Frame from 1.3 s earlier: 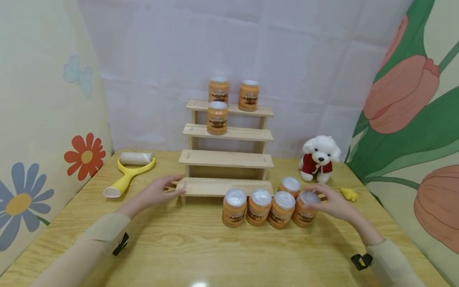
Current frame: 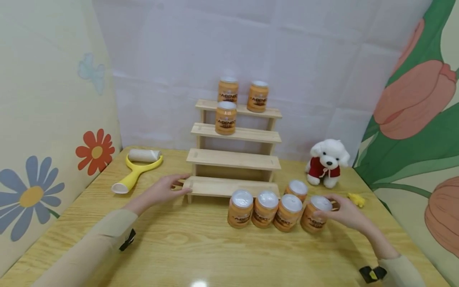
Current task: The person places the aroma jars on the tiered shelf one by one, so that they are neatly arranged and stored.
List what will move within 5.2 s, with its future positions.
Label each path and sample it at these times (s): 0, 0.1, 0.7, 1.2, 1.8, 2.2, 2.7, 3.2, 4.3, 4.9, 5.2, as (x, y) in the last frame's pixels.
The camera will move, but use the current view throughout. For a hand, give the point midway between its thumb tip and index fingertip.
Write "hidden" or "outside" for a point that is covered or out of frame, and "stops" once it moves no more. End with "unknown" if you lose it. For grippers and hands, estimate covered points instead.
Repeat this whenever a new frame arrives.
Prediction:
orange aroma jar with white lid: (316, 214) (318, 211) (324, 194) (310, 176) (291, 154) (279, 139) (267, 127) (261, 124) (257, 123) stops
right hand: (302, 203) (304, 200) (311, 183) (297, 165) (279, 143) (266, 128) (254, 116) (248, 115) (245, 129) stops

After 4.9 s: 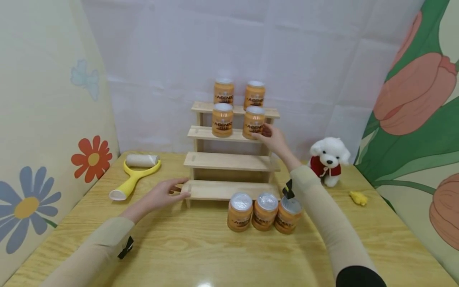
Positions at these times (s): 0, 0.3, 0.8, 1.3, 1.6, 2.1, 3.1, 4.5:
right hand: (243, 129) (242, 129) (246, 130) (256, 144) (263, 152) (271, 171) (280, 178) (280, 177)

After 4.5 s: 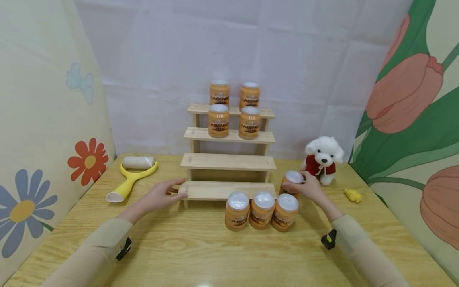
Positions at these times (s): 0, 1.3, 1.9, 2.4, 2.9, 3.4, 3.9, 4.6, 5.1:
orange aroma jar with white lid: (291, 184) (298, 168) (277, 157) (254, 150) (236, 149) (228, 152) (222, 150) (218, 148) (217, 148)
right hand: (276, 177) (284, 157) (264, 146) (240, 139) (222, 138) (214, 142) (208, 139) (203, 142) (203, 139)

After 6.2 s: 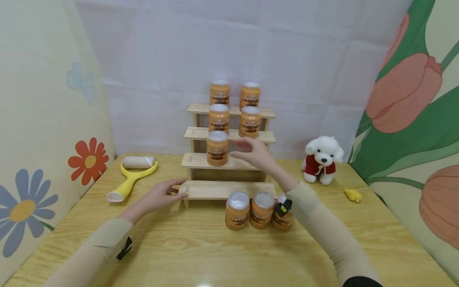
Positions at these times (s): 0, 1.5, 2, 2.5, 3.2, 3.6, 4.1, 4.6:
orange aroma jar with white lid: (283, 214) (283, 214) (286, 212) (288, 212) (288, 211) (288, 212) (293, 206) (294, 190)
right hand: (218, 147) (262, 190) (268, 198) (272, 197) (270, 200) (272, 201) (279, 195) (281, 180)

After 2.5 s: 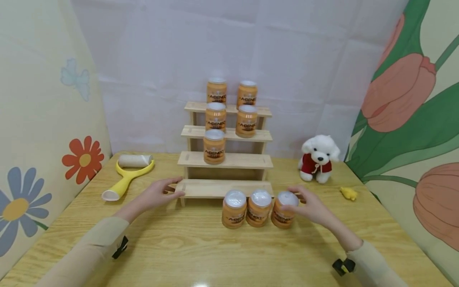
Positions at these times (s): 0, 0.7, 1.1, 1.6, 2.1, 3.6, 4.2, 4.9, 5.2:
orange aroma jar with white lid: (285, 210) (284, 209) (284, 210) (289, 204) (291, 188) (257, 155) (252, 151) (247, 148) (248, 148)
right hand: (269, 196) (267, 198) (269, 199) (275, 193) (277, 178) (244, 145) (238, 141) (234, 139) (234, 139)

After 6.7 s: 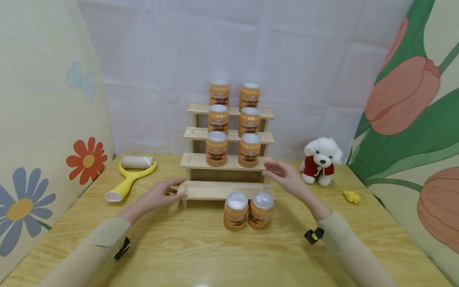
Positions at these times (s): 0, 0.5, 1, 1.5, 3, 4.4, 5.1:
orange aroma jar with white lid: (260, 211) (260, 211) (260, 210) (265, 211) (249, 213) (251, 183) (249, 181)
orange aroma jar with white lid: (235, 211) (235, 211) (235, 211) (235, 211) (225, 211) stops
right hand: (249, 168) (248, 184) (246, 199) (251, 198) (233, 199) (237, 172) (234, 170)

